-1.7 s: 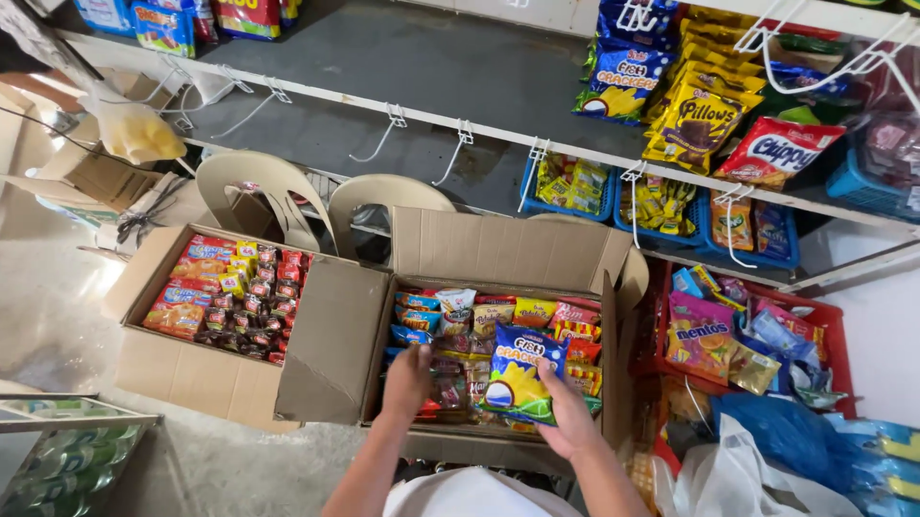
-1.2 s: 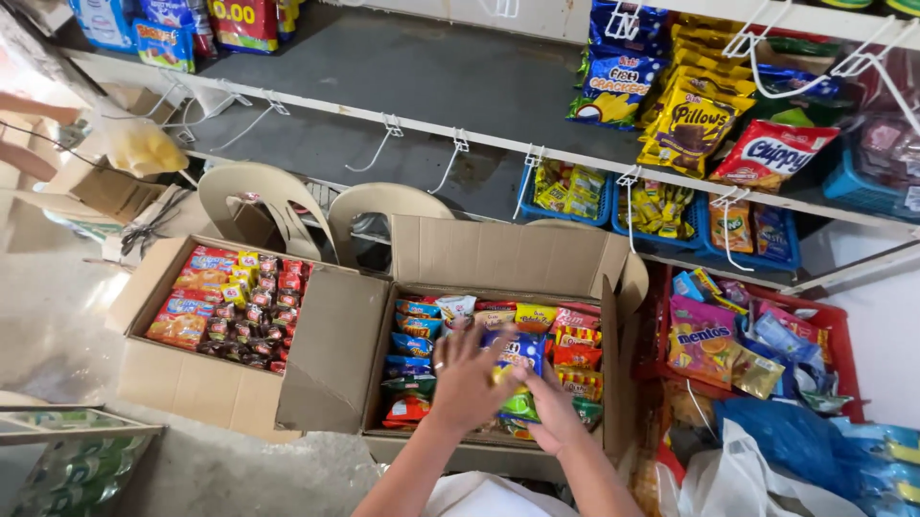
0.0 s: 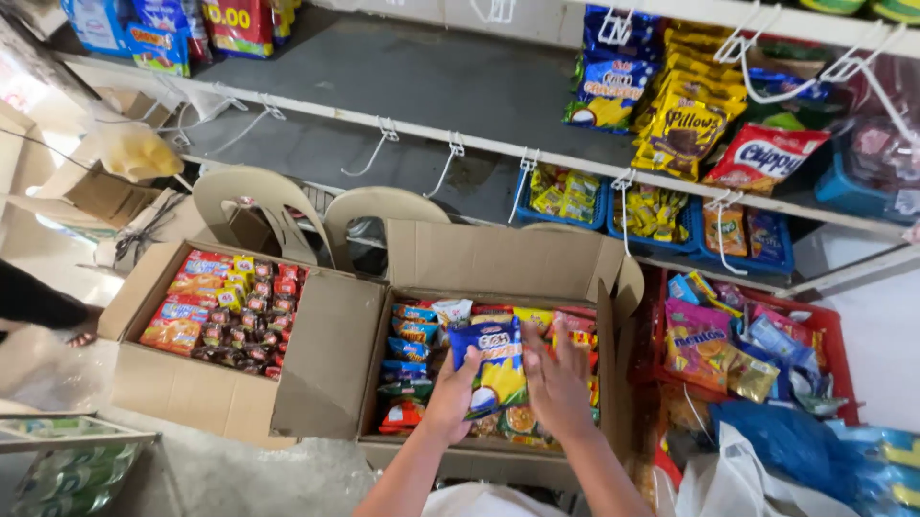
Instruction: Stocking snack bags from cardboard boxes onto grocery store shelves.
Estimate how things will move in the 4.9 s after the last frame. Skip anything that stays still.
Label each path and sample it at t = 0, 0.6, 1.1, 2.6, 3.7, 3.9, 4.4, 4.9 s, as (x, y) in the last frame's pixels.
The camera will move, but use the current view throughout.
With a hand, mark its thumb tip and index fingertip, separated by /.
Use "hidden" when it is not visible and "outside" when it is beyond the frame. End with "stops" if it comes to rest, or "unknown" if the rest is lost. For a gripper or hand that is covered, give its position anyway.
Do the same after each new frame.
blue Fish Crackers bag: (489, 365) (496, 351) (516, 365) (600, 170) (611, 115) (610, 113) (613, 116) (602, 133)
left hand: (475, 346)/(486, 335) (478, 332)/(491, 324) (482, 337)/(497, 341) (577, 188)/(572, 152) (587, 137)/(582, 77) (586, 143)/(583, 78) (579, 151)/(563, 84) (490, 280)/(484, 255)
right hand: (532, 362)/(530, 328) (537, 342)/(539, 307) (538, 341)/(529, 337) (603, 185)/(636, 165) (610, 134)/(638, 110) (597, 140)/(618, 109) (595, 147)/(622, 115) (558, 282)/(560, 274)

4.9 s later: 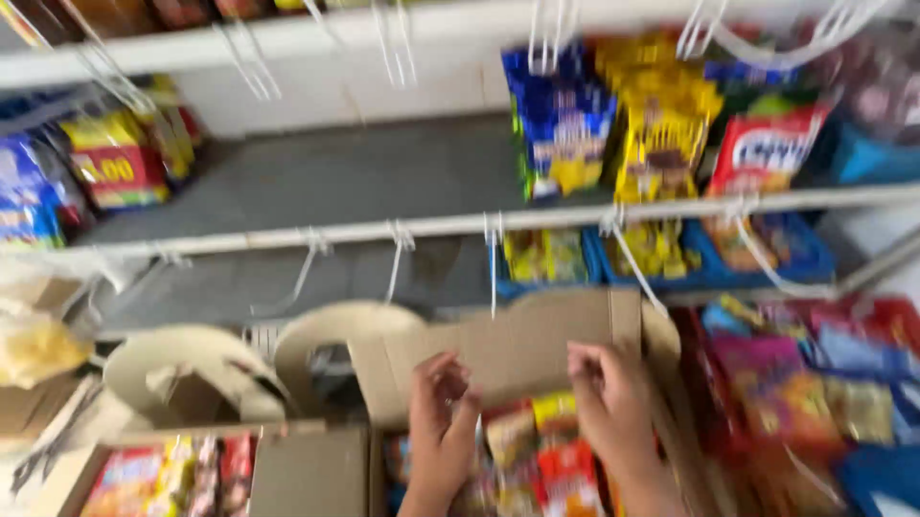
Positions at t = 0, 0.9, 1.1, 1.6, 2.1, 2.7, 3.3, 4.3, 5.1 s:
red and yellow Spicy Seafood Curls bag: hidden outside outside outside outside outside outside (436, 501) (436, 501)
left hand: (473, 391)/(454, 355) outside outside outside outside outside outside outside outside
right hand: (574, 367)/(572, 353) outside outside outside outside outside outside outside outside

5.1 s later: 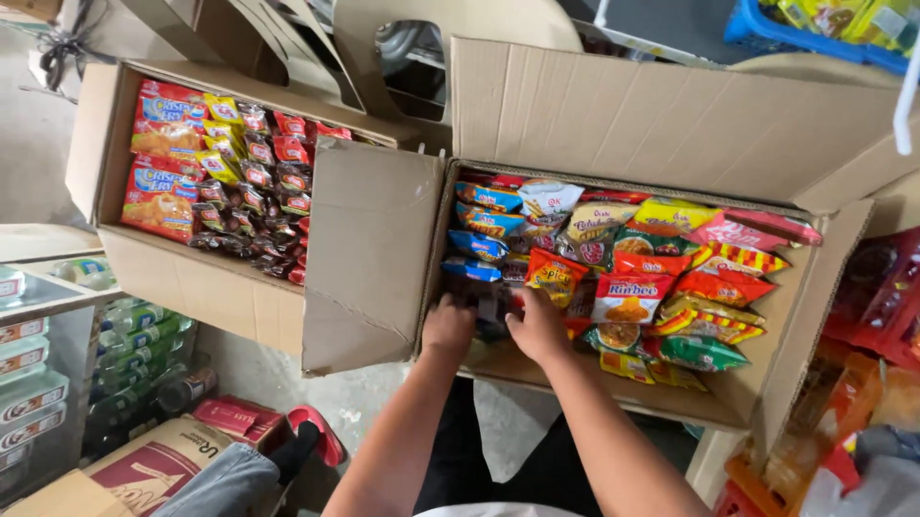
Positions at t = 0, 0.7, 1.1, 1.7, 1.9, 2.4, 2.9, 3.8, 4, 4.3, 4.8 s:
red and white Rinbee bag: (627, 302) (627, 302) (627, 302) (627, 302) (627, 302) (627, 302) (627, 302) (627, 302) (627, 302) (605, 311) (594, 327)
red-orange Oishi snack bag: (650, 266) (650, 266) (650, 266) (650, 266) (650, 266) (650, 266) (650, 266) (650, 266) (650, 266) (650, 266) (630, 273)
white snack bag: (548, 201) (548, 201) (548, 201) (548, 201) (548, 201) (548, 201) (556, 218) (557, 283) (561, 275) (568, 262) (568, 262)
orange and blue snack bag: (487, 221) (487, 221) (487, 221) (497, 264) hidden hidden hidden (484, 264) stops
orange and blue snack bag: (487, 197) (487, 197) (487, 197) (499, 235) (479, 237) hidden hidden (492, 225) stops
blue snack bag: (477, 246) (493, 268) (481, 278) hidden hidden hidden hidden hidden hidden (482, 290) (482, 290)
left hand: (467, 319)/(471, 316) (481, 286)/(482, 245) (478, 320)/(481, 286) (496, 279)/(487, 225) (478, 313)/(477, 277) (472, 291)/(476, 278) (531, 241)/(541, 199) (550, 243)/(565, 212) (572, 267)/(588, 232) (590, 272)/(600, 234) (607, 296)/(614, 253)
right hand: (507, 316)/(514, 293) (493, 324)/(488, 305) (505, 264)/(517, 215) (496, 305)/(507, 272) (492, 274)/(496, 246) (468, 250)/(484, 225) (558, 274)/(570, 262) (571, 264)/(580, 246) (581, 277)/(591, 242) (619, 327)/(628, 297) (603, 356)/(612, 335)

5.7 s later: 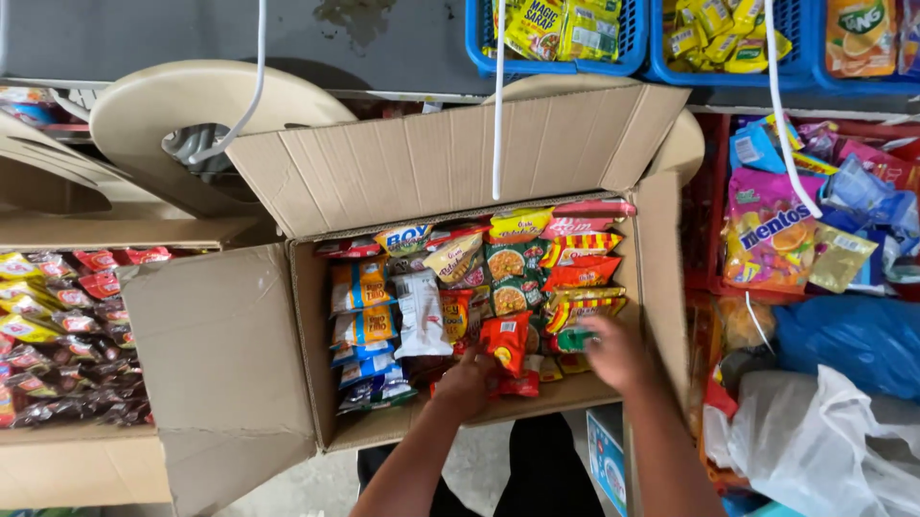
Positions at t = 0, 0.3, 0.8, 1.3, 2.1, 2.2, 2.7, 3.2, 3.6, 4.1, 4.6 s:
red and white Rinbee bag: (515, 383) (505, 374) (504, 367) hidden hidden hidden hidden (511, 382) (495, 366) (495, 354) (559, 354)
pink snack bag: (578, 225) (578, 225) (578, 225) (578, 225) (578, 225) (578, 225) (589, 236) (581, 253) stops
left hand: (483, 378)/(491, 366) (505, 391)/(510, 381) (489, 382)/(482, 358) (517, 366)/(514, 349) (568, 373)/(574, 336) (563, 351)/(565, 312) (573, 291)/(575, 245) (495, 367)/(490, 340) (483, 392)/(481, 367) (488, 357)/(480, 333) outside/(569, 464)
right hand: (587, 343)/(579, 326) (531, 380)/(523, 357) (526, 382)/(531, 373) (571, 356)/(586, 317) (582, 280)/(591, 236) (586, 292)/(589, 242) (590, 329)/(589, 291) (534, 387)/(528, 364) (529, 372)/(526, 370) (542, 333)/(518, 325) (629, 361)/(535, 348)

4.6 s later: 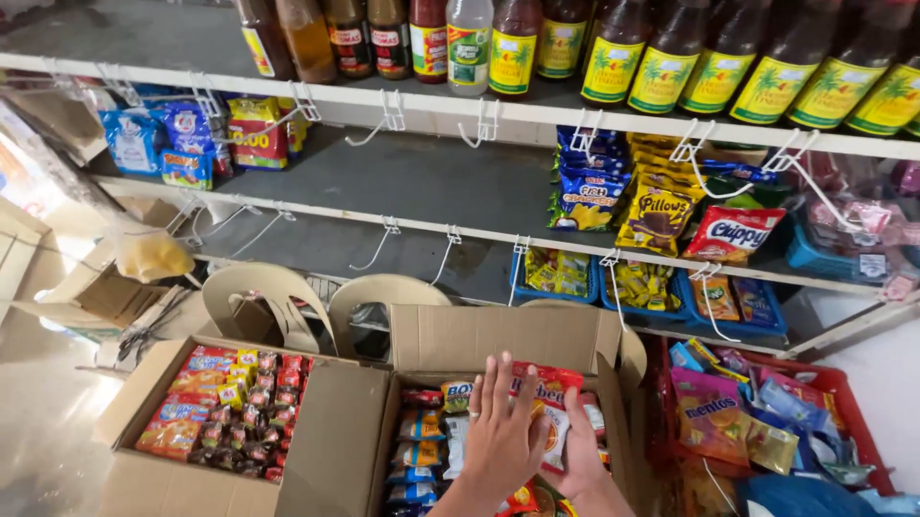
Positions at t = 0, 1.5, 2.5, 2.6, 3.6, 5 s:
red and white Rinbee bag: (546, 416) (519, 426) (517, 427) (515, 434) (526, 444) (512, 449)
left hand: (543, 419)/(528, 370) (511, 423)/(520, 403) (498, 414)/(510, 402) (499, 419)/(511, 407) (507, 425)/(478, 402) (499, 425)/(510, 420)
right hand: (572, 393)/(529, 393) (514, 437)/(514, 390) (570, 423)/(585, 394) (563, 417)/(575, 388) (550, 419)/(519, 420) (551, 429)/(549, 428)

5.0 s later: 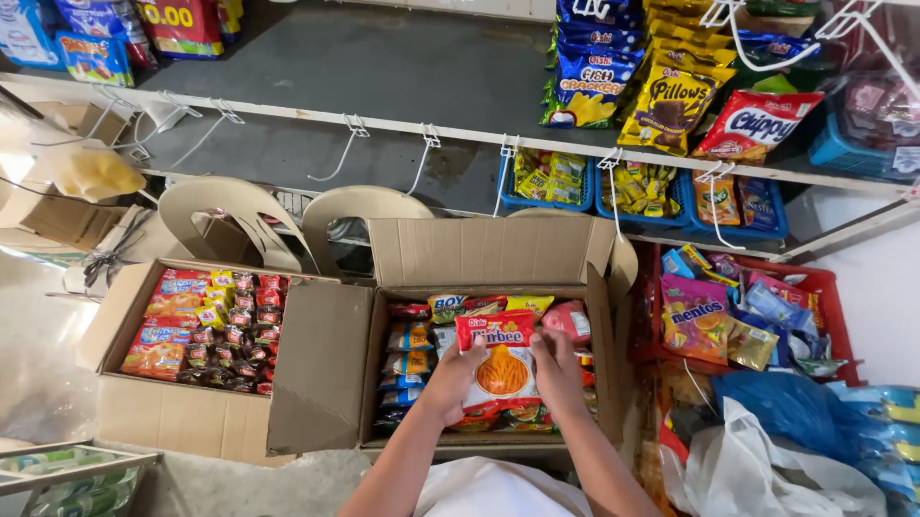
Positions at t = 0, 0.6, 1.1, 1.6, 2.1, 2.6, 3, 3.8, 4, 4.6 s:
red and white Rinbee bag: (497, 360) (486, 363) (505, 359) (505, 360) (522, 312) (611, 87) (589, 88) (586, 112) stops
left hand: (483, 338)/(495, 332) (473, 343)/(488, 330) (467, 332)/(491, 341) (477, 326)/(488, 329) (500, 276)/(505, 270) (564, 105)/(555, 70) (551, 117)/(532, 75) (556, 142)/(523, 92) (564, 226)/(553, 189) (450, 390)/(448, 384)
right hand: (537, 338)/(535, 336) (497, 365)/(498, 327) (542, 341)/(513, 336) (527, 353)/(519, 336) (530, 336)/(550, 304) (610, 114)/(650, 86) (598, 119)/(628, 85) (584, 163)/(614, 131) (564, 239)/(574, 202) (525, 363)/(523, 355)

